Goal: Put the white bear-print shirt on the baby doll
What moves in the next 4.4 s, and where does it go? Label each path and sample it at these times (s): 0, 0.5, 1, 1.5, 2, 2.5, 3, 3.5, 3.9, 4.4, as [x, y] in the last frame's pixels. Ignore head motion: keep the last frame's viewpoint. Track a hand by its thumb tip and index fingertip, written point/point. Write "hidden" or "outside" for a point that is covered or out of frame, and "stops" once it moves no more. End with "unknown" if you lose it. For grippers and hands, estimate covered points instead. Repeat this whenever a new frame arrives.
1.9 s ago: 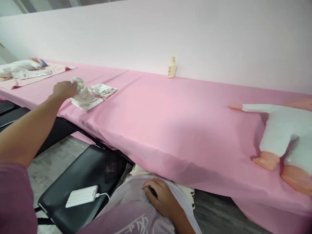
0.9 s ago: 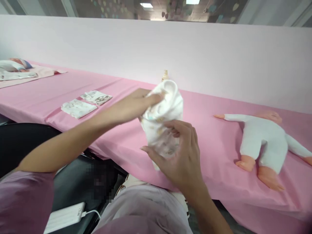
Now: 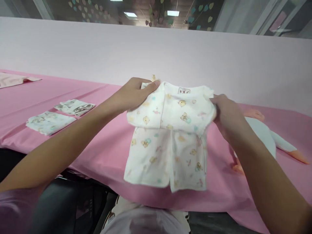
white bear-print baby shirt: [170, 133] [163, 134] [163, 135] [163, 132] [162, 134] [162, 133] [165, 121] [165, 120] [165, 114] [165, 117]
left hand: [162, 81]/[150, 98] [155, 114]/[149, 114] [138, 105]/[134, 106] [131, 108]/[128, 108] [140, 110]/[136, 109] [136, 109]/[130, 110] [138, 99]/[134, 98] [151, 106]/[149, 104] [162, 127]/[157, 123] [150, 110]/[146, 114]
right hand: [209, 98]/[217, 108] [167, 121]/[168, 120] [156, 122]/[159, 120] [169, 110]/[170, 111] unknown

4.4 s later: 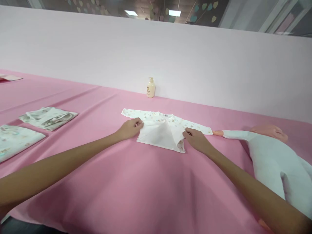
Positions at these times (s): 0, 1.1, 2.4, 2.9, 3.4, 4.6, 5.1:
right hand: [185, 133]/[190, 137] [173, 141]/[174, 128] outside outside outside outside outside

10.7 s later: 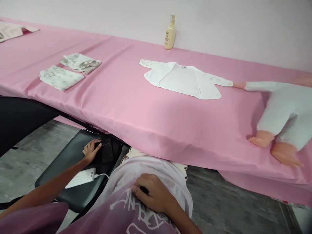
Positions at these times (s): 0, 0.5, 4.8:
baby doll with white cloth body: [292, 105] [292, 105] [211, 59]
left hand: [100, 144]/[100, 142] [100, 144]/[100, 142] [176, 53]/[180, 49]
right hand: [132, 188]/[142, 193] [132, 187]/[142, 192] [243, 64]/[251, 66]

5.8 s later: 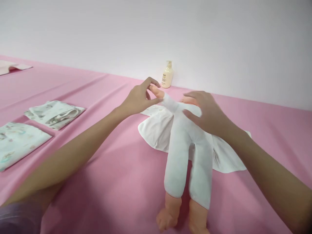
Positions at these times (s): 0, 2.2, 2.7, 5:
white bear-print baby shirt: [163, 130] [174, 135] [173, 135] [161, 130]
baby doll with white cloth body: [191, 133] [212, 140] [209, 138] hidden
left hand: [163, 100]/[160, 88] [163, 107]/[160, 108] [162, 105]/[158, 106] [164, 105]/[162, 104]

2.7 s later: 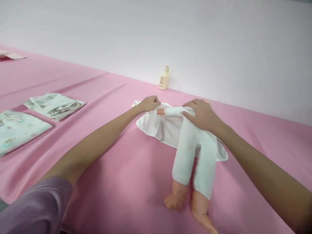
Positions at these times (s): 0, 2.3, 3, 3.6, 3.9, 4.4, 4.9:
white bear-print baby shirt: [168, 130] [158, 125] [153, 120] [154, 122] [154, 121] [193, 141] [195, 143]
baby doll with white cloth body: [197, 133] hidden [181, 124] [181, 127] [180, 125] [172, 120] [171, 122]
left hand: [159, 104]/[156, 104] [161, 103]/[159, 103] [163, 101]/[161, 101] [164, 105]/[162, 105] [165, 104]/[163, 105] [166, 101]/[163, 102] [166, 101]/[160, 104]

